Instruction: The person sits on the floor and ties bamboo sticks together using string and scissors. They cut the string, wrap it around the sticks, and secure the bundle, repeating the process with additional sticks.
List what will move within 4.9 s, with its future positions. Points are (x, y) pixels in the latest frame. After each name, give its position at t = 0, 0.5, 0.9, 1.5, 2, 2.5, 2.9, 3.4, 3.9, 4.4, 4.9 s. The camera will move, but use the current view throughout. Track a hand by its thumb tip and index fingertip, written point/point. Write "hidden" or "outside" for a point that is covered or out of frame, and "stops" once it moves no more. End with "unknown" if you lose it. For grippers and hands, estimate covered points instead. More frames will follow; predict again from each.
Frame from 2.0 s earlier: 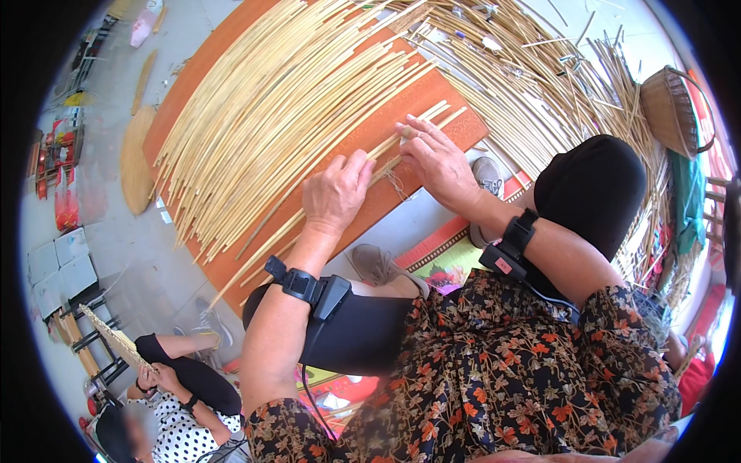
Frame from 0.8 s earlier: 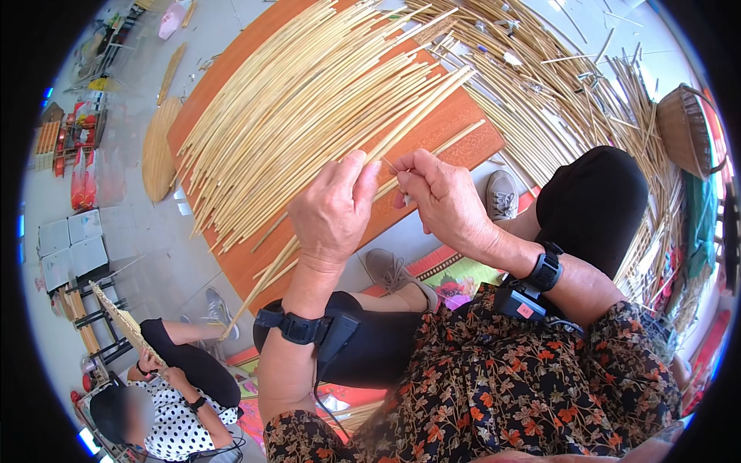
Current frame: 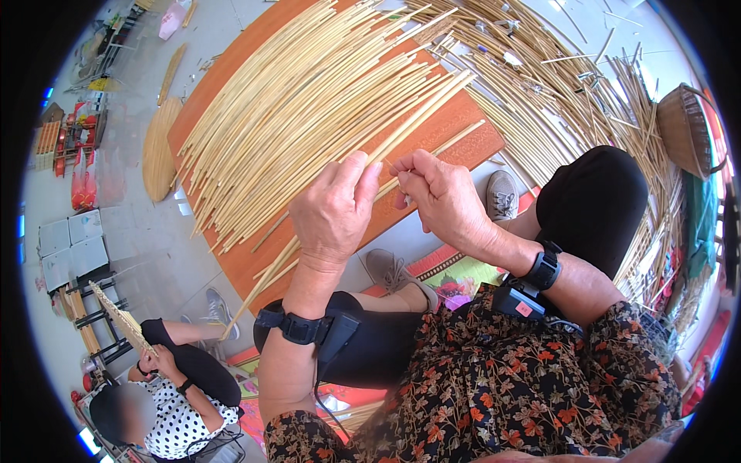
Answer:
small bunch of bamboo sticks: (351, 176) (350, 177) (351, 181) (343, 185) (345, 194) (350, 199) (352, 198) (354, 197) (354, 198) (353, 187) (339, 184)
left hand: (374, 166)/(364, 160) (370, 170)/(360, 159) (372, 172)/(363, 161) (370, 168)/(361, 161) (374, 171)/(363, 164) (385, 174)/(371, 173) (385, 173)/(374, 169) (389, 172)/(377, 167) (392, 173)/(378, 173) (390, 164)/(380, 157) (374, 156)/(364, 149)
right hand: (403, 178)/(400, 177) (402, 178)/(400, 178) (404, 178)/(401, 181) (404, 173)/(407, 179) (408, 177)/(410, 180) (414, 179)/(413, 184) (414, 176)/(412, 183) (411, 173)/(411, 183) (412, 173)/(410, 184) (401, 144)/(403, 163) (398, 150)/(401, 156)

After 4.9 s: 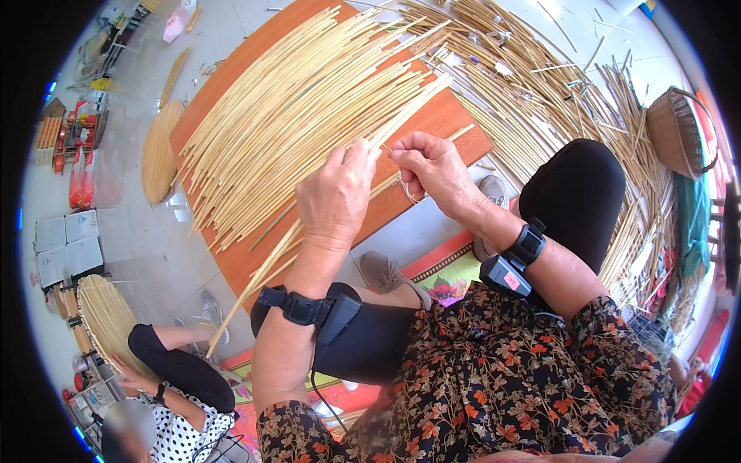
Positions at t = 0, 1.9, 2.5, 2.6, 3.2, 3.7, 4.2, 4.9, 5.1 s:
small bunch of bamboo sticks: (337, 183) (309, 175) (318, 164) (319, 164) (334, 167) (333, 175) (335, 180) (355, 193) (352, 192)
white string with needle: (409, 189) (408, 187) (391, 162) (392, 163) (395, 148) (395, 137) (400, 150) (401, 120) (396, 128)
left hand: (371, 157)/(362, 150) (345, 141)/(336, 138) (375, 127)/(368, 116) (377, 131)/(369, 120) (388, 149)/(376, 147) (388, 162)/(380, 151) (396, 163)/(380, 161) (391, 178)/(382, 175) (387, 182)/(379, 175)
right hand: (394, 151)/(396, 158) (393, 151)/(387, 150) (375, 104)/(380, 101) (376, 110)/(382, 107) (381, 15)/(381, 25) (410, 19)/(405, 24) (402, 133)/(405, 134) (414, 42)/(410, 52) (406, 46)/(405, 56)

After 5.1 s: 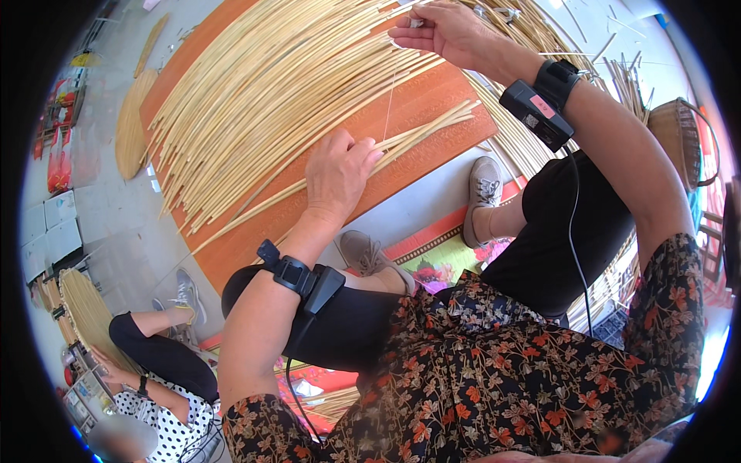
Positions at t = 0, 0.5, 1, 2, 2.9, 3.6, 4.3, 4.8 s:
small bunch of bamboo sticks: (338, 170) (349, 171) (358, 169) (353, 173) stops
white string with needle: (390, 98) (390, 100) (384, 100) (424, 186) (420, 167) (408, 154) stops
left hand: (377, 158)/(369, 150) (387, 169)/(389, 138) (380, 173)/(391, 147) (376, 166)/(390, 142) (304, 137)/(300, 135) (302, 163)/(297, 158) (299, 127)/(296, 124) (280, 147)/(276, 144)
right hand: (411, 10)/(409, 21) (394, 9)/(396, 22) outside/(367, 9) (459, 288)/(460, 279) (506, 310)/(506, 304) (415, 290)/(419, 275) (412, 291)/(419, 277) (395, 274)/(386, 261)

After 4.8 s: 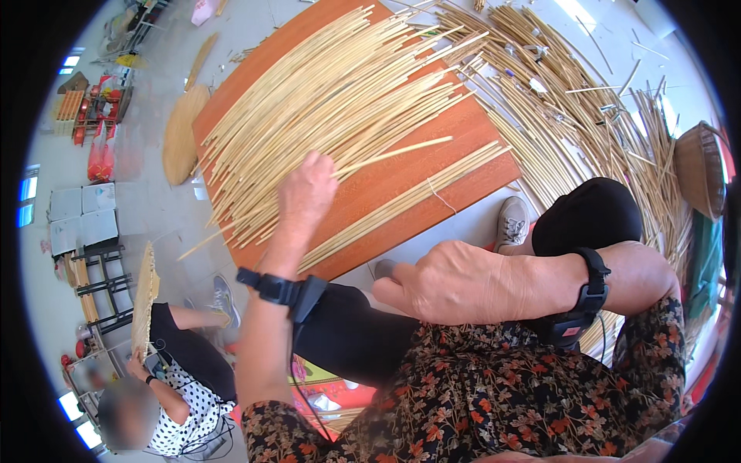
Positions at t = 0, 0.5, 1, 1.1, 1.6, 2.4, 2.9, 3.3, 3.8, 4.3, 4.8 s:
white string with needle: (440, 197) (440, 196) (418, 212) (440, 195) (415, 227) (437, 197) (448, 194) (452, 187) (451, 183) stops
single bamboo stick: (318, 177) (228, 218) (262, 270) (214, 246) (346, 226) (343, 193) (349, 166) (347, 170) (356, 169) (370, 159) (376, 155)
single bamboo stick: hidden (180, 228) (299, 180) (338, 140) (359, 243) (349, 199) (355, 167) (353, 172) (360, 171) (373, 162) (379, 159)
left hand: (327, 178)/(323, 176) (156, 148)/(158, 140) (217, 201)/(230, 204) (192, 197)/(214, 198) (344, 250)/(363, 252) (331, 212)/(343, 196) (310, 184)/(328, 169) (304, 189)/(314, 180) (309, 187)/(316, 182) (297, 191)/(307, 182) (297, 193)/(305, 185)
right hand: (418, 297)/(411, 286) (395, 263)/(389, 253) (405, 143)/(382, 145) (422, 112)/(401, 122) (390, 185)/(384, 203) (422, 120)/(417, 132) (484, 101)/(476, 104) (496, 105)/(487, 109) (493, 102)/(483, 107) (485, 101)/(479, 109) (479, 102)/(477, 109)

